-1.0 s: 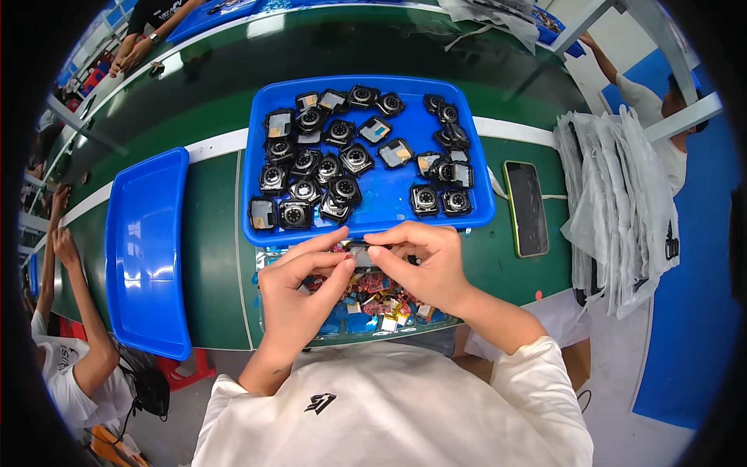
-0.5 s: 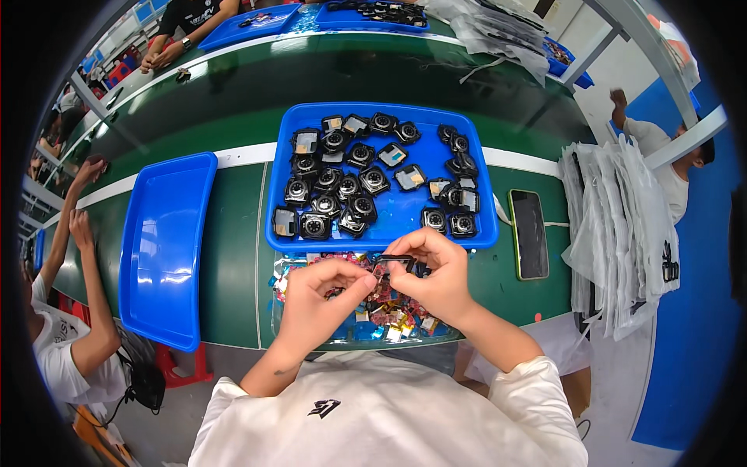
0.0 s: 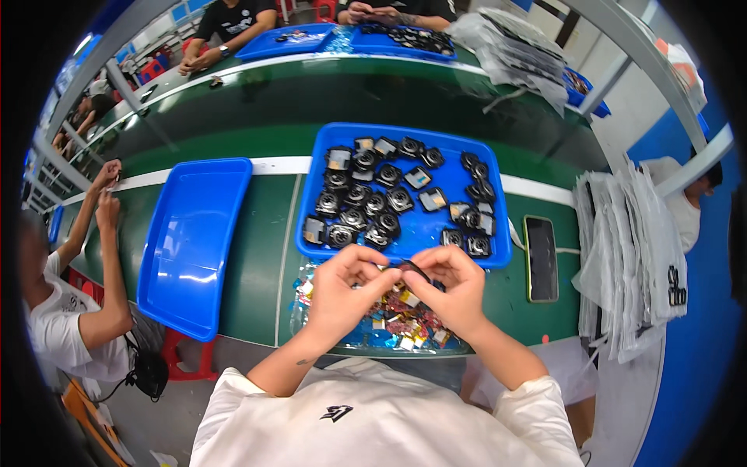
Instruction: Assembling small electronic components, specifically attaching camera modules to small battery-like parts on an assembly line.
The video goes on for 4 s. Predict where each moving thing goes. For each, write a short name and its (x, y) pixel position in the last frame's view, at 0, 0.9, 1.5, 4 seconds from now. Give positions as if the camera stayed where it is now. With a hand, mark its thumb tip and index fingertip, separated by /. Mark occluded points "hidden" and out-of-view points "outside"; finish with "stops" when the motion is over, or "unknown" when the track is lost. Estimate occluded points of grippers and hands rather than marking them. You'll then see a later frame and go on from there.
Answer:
black camera module with battery: (406, 271) (300, 135) (292, 140) (243, 109)
left hand: (395, 272)/(388, 269) (293, 129)/(285, 134) (286, 134)/(286, 133) unknown
right hand: (408, 276)/(418, 265) (423, 261)/(425, 253) (556, 280)/(571, 274) (484, 327)/(483, 316)

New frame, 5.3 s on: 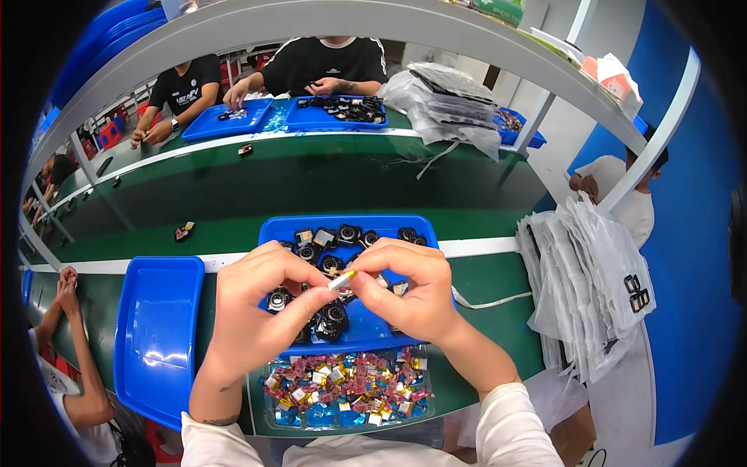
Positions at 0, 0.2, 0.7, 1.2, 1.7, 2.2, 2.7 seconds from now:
small silver battery with red circuit board: (341, 280) (345, 254) (338, 268) (324, 267) (329, 274) (353, 275) hidden
left hand: (329, 288)/(321, 282) (331, 273)/(322, 268) (319, 275)/(319, 269) (333, 275)/(330, 264) (343, 278)/(339, 276) (346, 282)/(341, 279) (327, 277)/(324, 274)
right hand: (355, 279)/(352, 274) (359, 272)/(357, 273) (362, 272)/(348, 266) (360, 264)/(354, 255) (361, 264)/(355, 278) (362, 265)/(362, 276) (453, 280)/(467, 247)

